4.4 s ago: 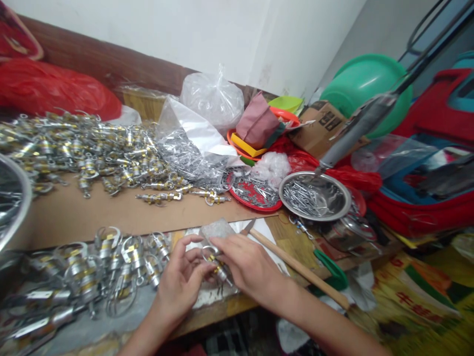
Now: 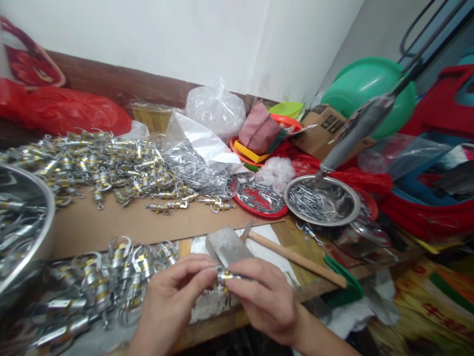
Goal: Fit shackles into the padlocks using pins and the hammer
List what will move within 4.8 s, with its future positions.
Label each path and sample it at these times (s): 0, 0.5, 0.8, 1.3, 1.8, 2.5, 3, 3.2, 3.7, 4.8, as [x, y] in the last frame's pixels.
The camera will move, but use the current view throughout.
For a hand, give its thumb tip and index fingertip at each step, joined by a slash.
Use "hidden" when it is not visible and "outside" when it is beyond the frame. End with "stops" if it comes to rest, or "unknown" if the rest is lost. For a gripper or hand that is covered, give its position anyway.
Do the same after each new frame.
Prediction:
silver and brass cylindrical padlock: [226, 277] [224, 280] [221, 277] [226, 273] [225, 274] [224, 272] [226, 275] [225, 273] [225, 274] [220, 266]
right hand: [237, 290]/[224, 282] [229, 285]/[222, 279] [224, 281]/[219, 276] [248, 196]/[248, 191] [242, 248]/[232, 246] [240, 275]/[217, 259] [278, 249]/[274, 243] [282, 260]/[268, 236] [274, 258]/[265, 237] [225, 253]/[221, 258]

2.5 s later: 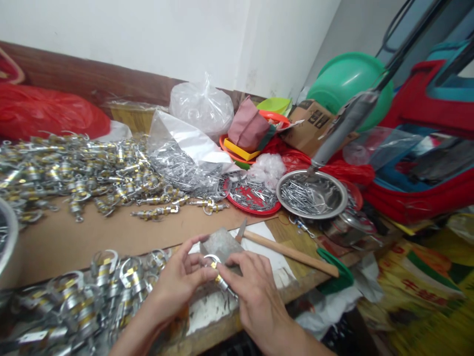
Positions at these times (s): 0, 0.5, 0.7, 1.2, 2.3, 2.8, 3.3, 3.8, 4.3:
wooden-handled hammer: [287, 251] [291, 253] [290, 251] [282, 252] [292, 264] stops
left hand: [220, 266]/[209, 238] [219, 270]/[209, 238] [219, 269]/[207, 237] [218, 270]/[216, 257] [213, 278]/[210, 252] [211, 285]/[215, 281] [212, 287]/[215, 294] [220, 282]/[203, 248] [219, 274]/[207, 241]
right hand: [238, 279]/[212, 266] [273, 247]/[269, 241] [278, 260]/[263, 237] [270, 257]/[260, 237] [220, 260]/[216, 265] [221, 298]/[217, 281] [234, 301]/[216, 296] [228, 272]/[223, 271] [243, 199]/[242, 194]

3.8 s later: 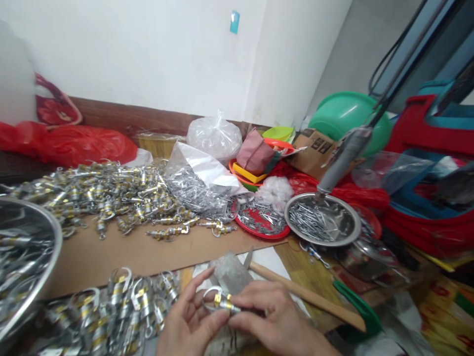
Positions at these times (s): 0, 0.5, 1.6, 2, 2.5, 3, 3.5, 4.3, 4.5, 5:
wooden-handled hammer: [302, 292] [302, 292] [302, 292] [302, 292] [308, 284] [299, 296] [300, 291] stops
silver and brass cylindrical padlock: [228, 304] [231, 307] [231, 309] [230, 308] [230, 305] [230, 307] [160, 325] hidden hidden hidden
silver and brass cylindrical padlock: [161, 234] [161, 234] [161, 234] [161, 234] [161, 234] [161, 234] [161, 232] [226, 298] [226, 294] [228, 304]
left hand: [227, 306]/[211, 270] [227, 299]/[215, 263] [226, 295]/[212, 273] [226, 296]/[212, 274] [226, 295]/[213, 275] [220, 302]/[207, 274] [175, 230]/[176, 222] [223, 293]/[220, 281] [224, 300]/[224, 282] [225, 308]/[230, 292]
right hand: [235, 297]/[230, 296] [251, 221]/[250, 215] [224, 285]/[219, 288] [249, 267]/[241, 263] [289, 287]/[276, 261] [275, 287]/[257, 266] [266, 244]/[261, 241] [255, 230]/[252, 231] [234, 286]/[228, 286] [234, 306]/[232, 289]

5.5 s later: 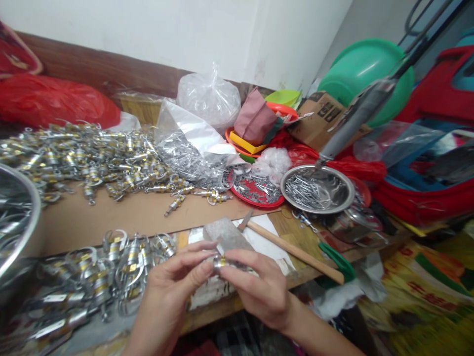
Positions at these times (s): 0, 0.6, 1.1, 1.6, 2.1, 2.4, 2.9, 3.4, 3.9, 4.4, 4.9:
wooden-handled hammer: [290, 249] [290, 249] [290, 249] [290, 249] [290, 249] [290, 249] [290, 249] [294, 246] [285, 251] [280, 236] [280, 236]
silver and brass cylindrical padlock: [222, 262] [225, 272] [228, 267] [223, 265] [224, 265] [221, 265] [221, 265] [221, 265] [222, 265] [231, 254] [228, 256]
left hand: [211, 261]/[214, 257] [220, 264]/[222, 268] [223, 259]/[208, 230] [224, 254]/[210, 221] [222, 255]/[210, 222] [222, 256]/[210, 222] [222, 256]/[210, 222] [222, 257]/[208, 222] [221, 256]/[213, 226] [222, 252]/[227, 253] [222, 259]/[225, 248]
right hand: [232, 280]/[223, 270] [239, 274]/[222, 274] [245, 242]/[239, 235] [260, 195]/[254, 190] [235, 252]/[227, 261] [226, 251]/[223, 257] [249, 227]/[243, 224] [279, 252]/[268, 229] [267, 247]/[252, 228] [250, 191]/[250, 188] [249, 202]/[245, 205]

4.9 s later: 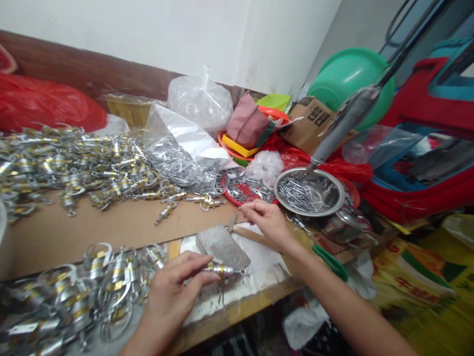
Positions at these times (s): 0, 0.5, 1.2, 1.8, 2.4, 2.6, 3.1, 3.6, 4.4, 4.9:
wooden-handled hammer: [263, 240] [263, 240] [263, 240] [263, 240] [263, 240] [263, 240] [263, 240] [263, 240] [263, 240] [286, 239]
silver and brass cylindrical padlock: [221, 269] [215, 268] [224, 275] [220, 282] [218, 282] [216, 276] stops
left hand: [215, 270]/[218, 259] [216, 271]/[222, 260] [220, 280]/[220, 275] [216, 275]/[220, 282] [215, 274]/[218, 285] [213, 268]/[212, 258] [214, 256]/[201, 228] [211, 261]/[195, 227] stops
right hand: [242, 208]/[238, 211] [220, 268]/[218, 255] [241, 288]/[224, 287] [238, 286]/[222, 285] [235, 287]/[219, 285] [224, 289]/[216, 280] [248, 197]/[243, 189] [237, 212]/[232, 212] [241, 260]/[221, 248] [275, 244]/[265, 227]

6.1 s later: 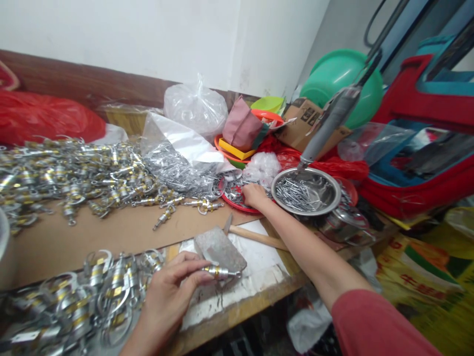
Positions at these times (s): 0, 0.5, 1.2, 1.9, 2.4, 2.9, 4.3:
left hand: [210, 268]/[217, 268] [208, 271]/[209, 248] [211, 275]/[215, 281] [214, 266]/[202, 245] [217, 259]/[204, 245] [215, 264]/[201, 248] [214, 268]/[200, 249]
right hand: [239, 192]/[240, 187] [215, 269]/[209, 269] [236, 293]/[218, 289] [218, 287]/[217, 263] [247, 194]/[246, 190] [248, 200]/[249, 195] [227, 260]/[218, 266]

